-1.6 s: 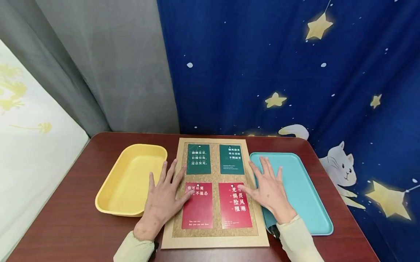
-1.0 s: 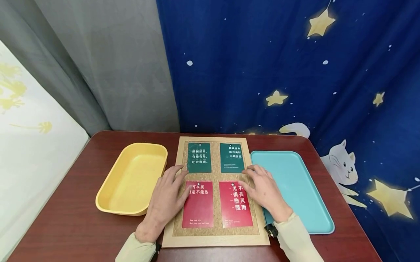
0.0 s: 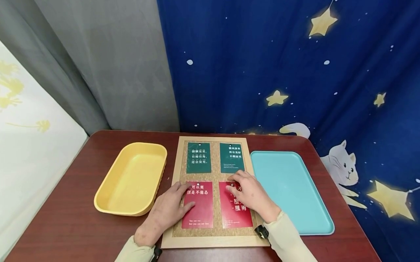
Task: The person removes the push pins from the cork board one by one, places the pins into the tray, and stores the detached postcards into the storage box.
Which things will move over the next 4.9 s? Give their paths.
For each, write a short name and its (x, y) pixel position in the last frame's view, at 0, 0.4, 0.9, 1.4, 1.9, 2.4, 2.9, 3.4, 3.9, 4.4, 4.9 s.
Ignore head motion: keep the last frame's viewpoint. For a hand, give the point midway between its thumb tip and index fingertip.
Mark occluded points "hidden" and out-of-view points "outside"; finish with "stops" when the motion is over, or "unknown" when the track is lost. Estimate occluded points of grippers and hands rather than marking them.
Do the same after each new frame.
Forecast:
left hand: (190, 195) (189, 197) (190, 202) stops
right hand: (223, 185) (219, 185) (214, 186) (211, 186) (209, 185) (205, 185) (204, 185) (201, 184) (199, 186) stops

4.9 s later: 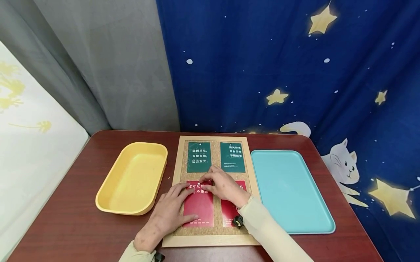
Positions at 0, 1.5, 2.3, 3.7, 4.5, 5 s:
small push pin: (198, 183) (199, 184) (200, 184) (201, 182) (209, 175) (217, 175)
right hand: (197, 186) (195, 185) (195, 185) (196, 182) (205, 175) (214, 174)

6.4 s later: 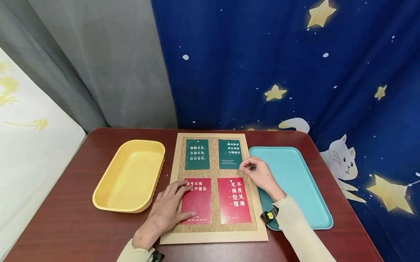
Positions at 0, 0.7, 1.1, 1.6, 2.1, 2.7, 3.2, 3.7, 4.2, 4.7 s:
small push pin: (240, 169) (250, 168) (257, 167) (259, 170) (257, 172) (257, 172) (257, 172) (257, 172) hidden hidden
right hand: (237, 169) (247, 167) (253, 167) (256, 168) (256, 168) (247, 169) (244, 171) stops

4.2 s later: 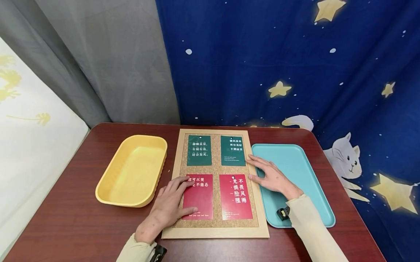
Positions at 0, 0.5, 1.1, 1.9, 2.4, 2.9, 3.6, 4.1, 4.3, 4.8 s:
left hand: (191, 197) (191, 196) (192, 195) (191, 188) (188, 184) (188, 184) (188, 185) (188, 184) (188, 182) (188, 178)

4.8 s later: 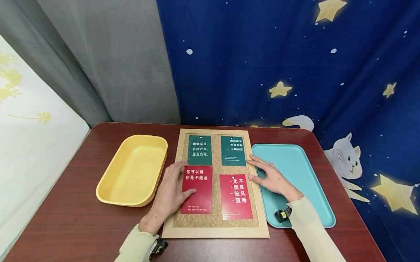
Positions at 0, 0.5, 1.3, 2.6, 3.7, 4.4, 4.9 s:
red postcard reading 'You can cry': (197, 190) (196, 186) (196, 186) (191, 179) (183, 174) (170, 166) (160, 163)
left hand: (188, 178) (186, 175) (188, 174) (181, 166) (170, 161) (157, 155) (146, 152)

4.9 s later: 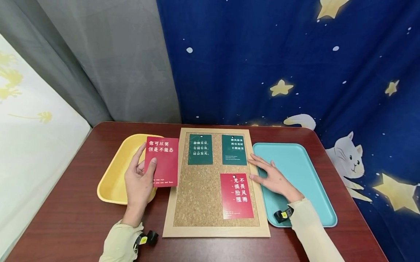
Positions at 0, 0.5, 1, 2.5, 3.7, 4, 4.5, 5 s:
red postcard reading 'You can cry': (161, 162) (155, 160) (147, 161) (141, 167) (145, 168) (145, 168) (148, 171) (148, 171)
left hand: (147, 151) (140, 150) (133, 150) (128, 154) (130, 159) (131, 160) (134, 161) (137, 161)

